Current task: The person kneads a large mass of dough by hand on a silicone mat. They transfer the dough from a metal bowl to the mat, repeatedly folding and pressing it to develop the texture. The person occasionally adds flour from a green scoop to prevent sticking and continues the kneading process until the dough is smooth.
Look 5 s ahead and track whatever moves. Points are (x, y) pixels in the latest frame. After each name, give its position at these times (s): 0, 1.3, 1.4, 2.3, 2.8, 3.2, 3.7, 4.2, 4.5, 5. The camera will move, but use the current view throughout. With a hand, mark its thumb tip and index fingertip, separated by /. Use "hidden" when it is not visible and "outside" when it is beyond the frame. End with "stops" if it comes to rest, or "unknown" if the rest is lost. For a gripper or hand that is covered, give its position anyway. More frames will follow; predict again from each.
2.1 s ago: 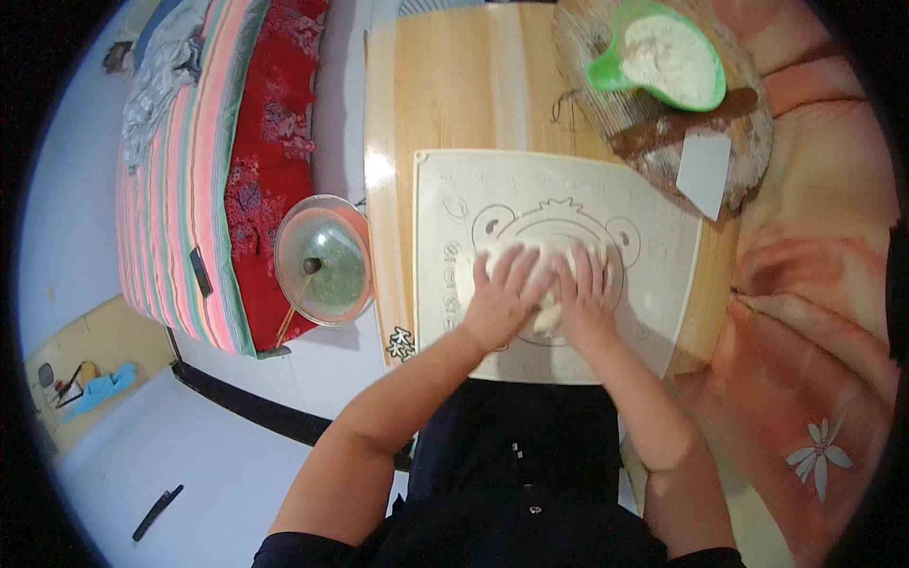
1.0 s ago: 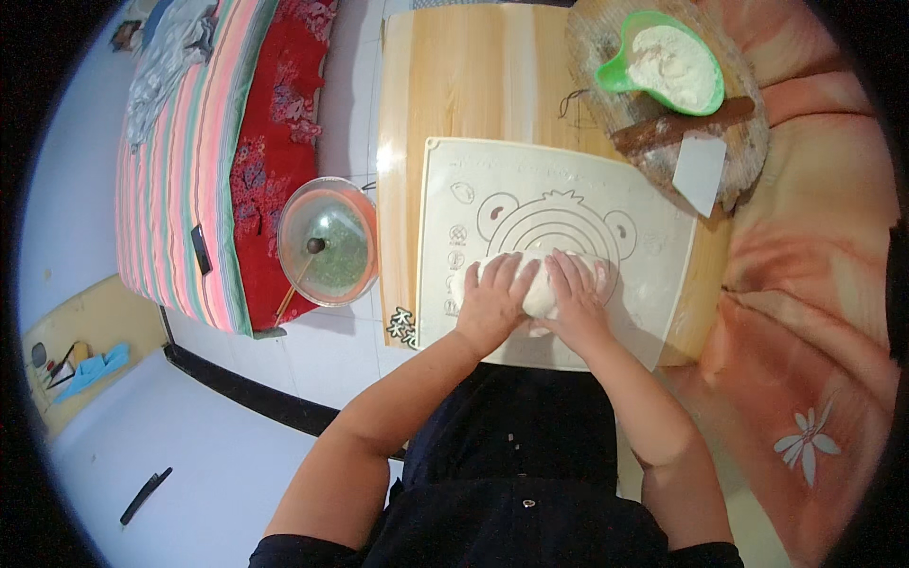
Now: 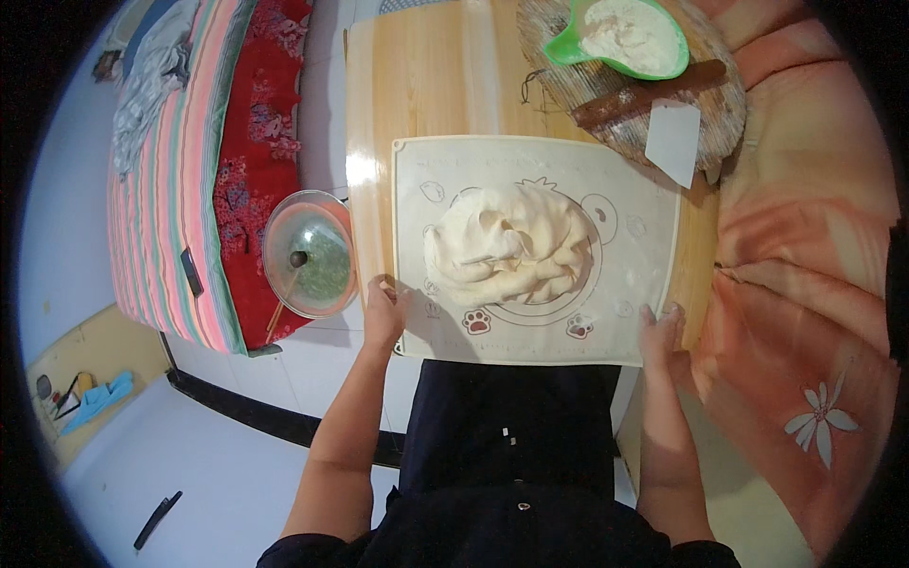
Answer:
large lump of white dough: (508, 246) (508, 246) (508, 246) (508, 246) (508, 246) (508, 246) (508, 246) (473, 258) (479, 276) (502, 315)
cream silicone mat with bear print: (534, 250) (531, 249) (534, 250) (516, 255) (512, 244) stops
left hand: (404, 291)/(387, 280) (409, 185)/(398, 182) (416, 165)/(407, 167) (355, 217)/(359, 211) (368, 176)/(360, 173) (398, 323)/(380, 316) (392, 322)/(379, 324) (418, 207)/(409, 200) (474, 293)/(455, 274) (475, 342)/(487, 295)
right hand: (650, 309)/(671, 304) (665, 185)/(679, 180) (665, 177)/(676, 171) (642, 169)/(657, 159) (665, 233)/(675, 227) (638, 321)/(651, 320) (641, 327)/(653, 327) (537, 206)/(551, 174) (500, 246)/(519, 249) (528, 238)/(514, 200)

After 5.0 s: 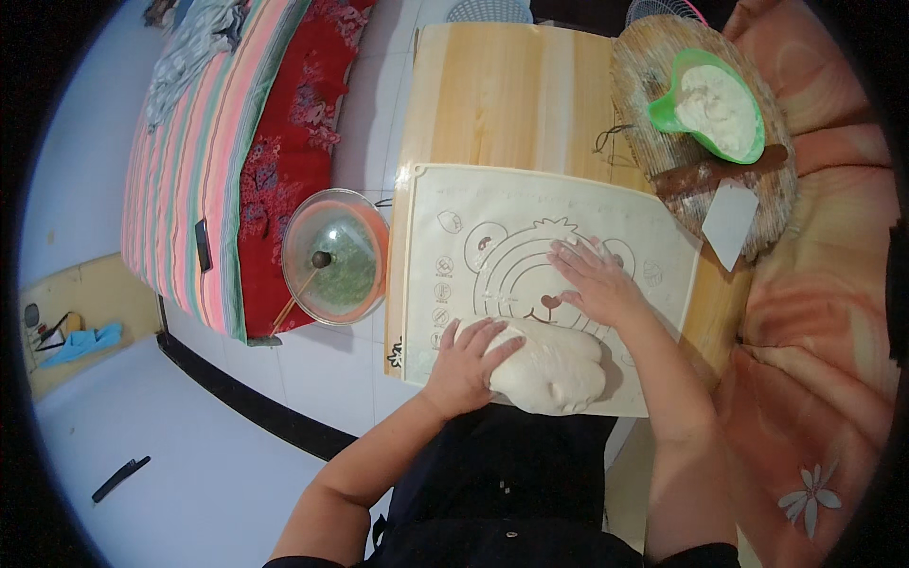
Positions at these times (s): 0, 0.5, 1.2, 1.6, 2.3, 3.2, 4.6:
large lump of white dough: (537, 365) (550, 284) (540, 283) (540, 283) (538, 341) (477, 310) (545, 295)
left hand: (499, 384)/(520, 340) (501, 252)/(485, 245) (441, 321)/(429, 293) (457, 315)/(445, 284) (564, 366)/(576, 318) (457, 348)/(439, 307) (526, 327)/(528, 278)
right hand: (568, 288)/(560, 247) (632, 315)/(645, 277) (687, 119)/(690, 100) (646, 252)/(639, 233) (587, 349)/(586, 334) (516, 333)/(517, 307) (559, 325)/(569, 274)

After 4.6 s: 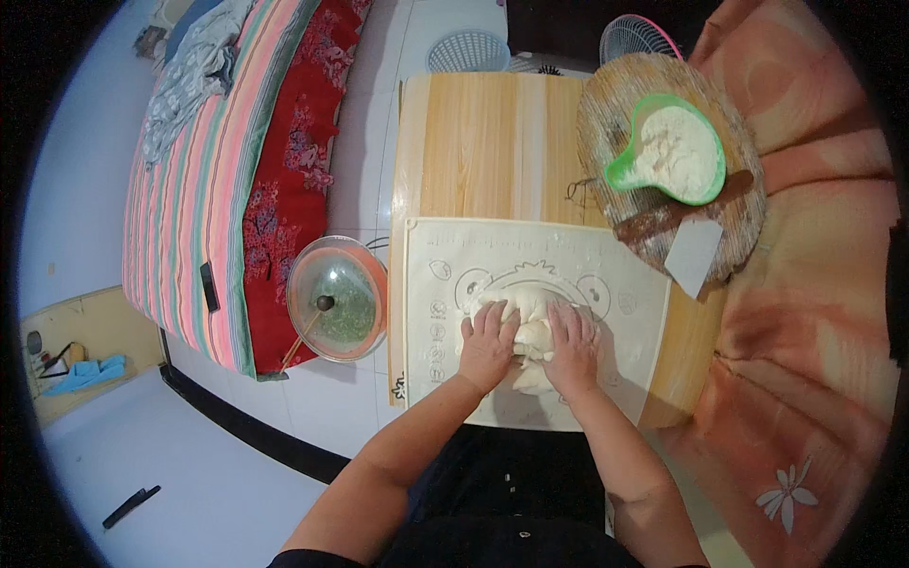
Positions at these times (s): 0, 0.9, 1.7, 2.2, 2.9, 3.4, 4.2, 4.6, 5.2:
large lump of white dough: (531, 327) (531, 369) (540, 327) (534, 339) (530, 364) (531, 334) (524, 374) (528, 341) (522, 371)
left hand: (515, 356)/(515, 313) (515, 391)/(527, 352) (517, 345)/(520, 293) (517, 351)/(523, 314) (520, 401)/(516, 347) (516, 331)/(522, 303) (510, 398)/(517, 368) (519, 339)/(517, 300) (516, 412)/(514, 362)
right hand: (545, 353)/(552, 307) (537, 394)/(543, 349) (545, 342)/(559, 279) (549, 348)/(544, 317) (546, 402)/(547, 332) (549, 342)/(544, 302) (532, 403)/(529, 369) (543, 331)/(539, 303) (523, 409)/(531, 362)

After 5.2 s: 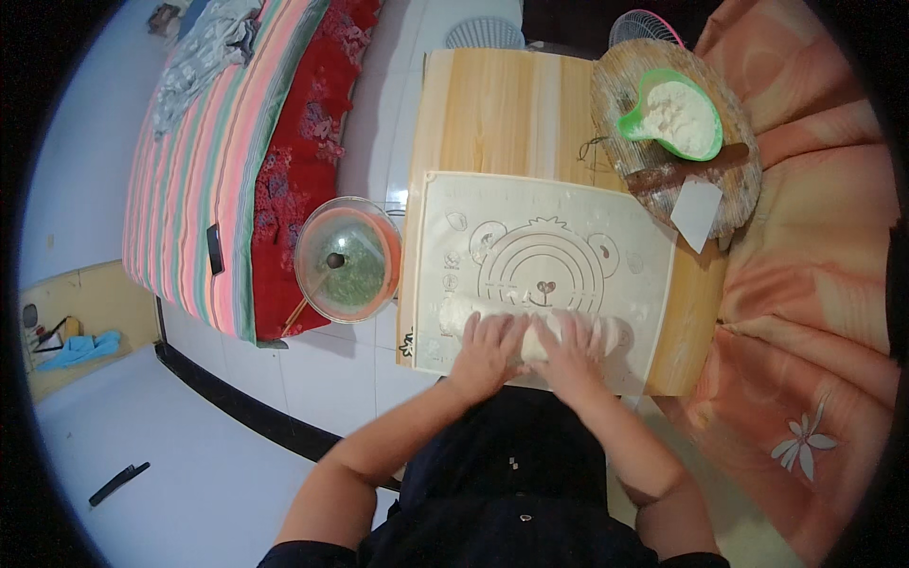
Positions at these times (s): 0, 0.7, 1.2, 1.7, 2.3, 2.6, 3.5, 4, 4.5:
large lump of white dough: (531, 331) (537, 279) (528, 329) (534, 277) (567, 277) (565, 301) (566, 271) (570, 322) (559, 278)
left hand: (526, 372)/(525, 317) (535, 270)/(527, 236) (512, 367)/(517, 320) (531, 294)/(521, 230) (517, 324)/(506, 282) (537, 336)/(527, 285) (551, 246)/(556, 207) (535, 350)/(556, 280) (544, 269)/(553, 230)
right hand: (532, 368)/(541, 320) (554, 258)/(555, 238) (530, 381)/(535, 333) (539, 297)/(546, 239) (603, 285)/(617, 243) (560, 342)/(551, 304) (584, 248)/(591, 209) (561, 359)/(577, 292) (569, 283)/(568, 237)

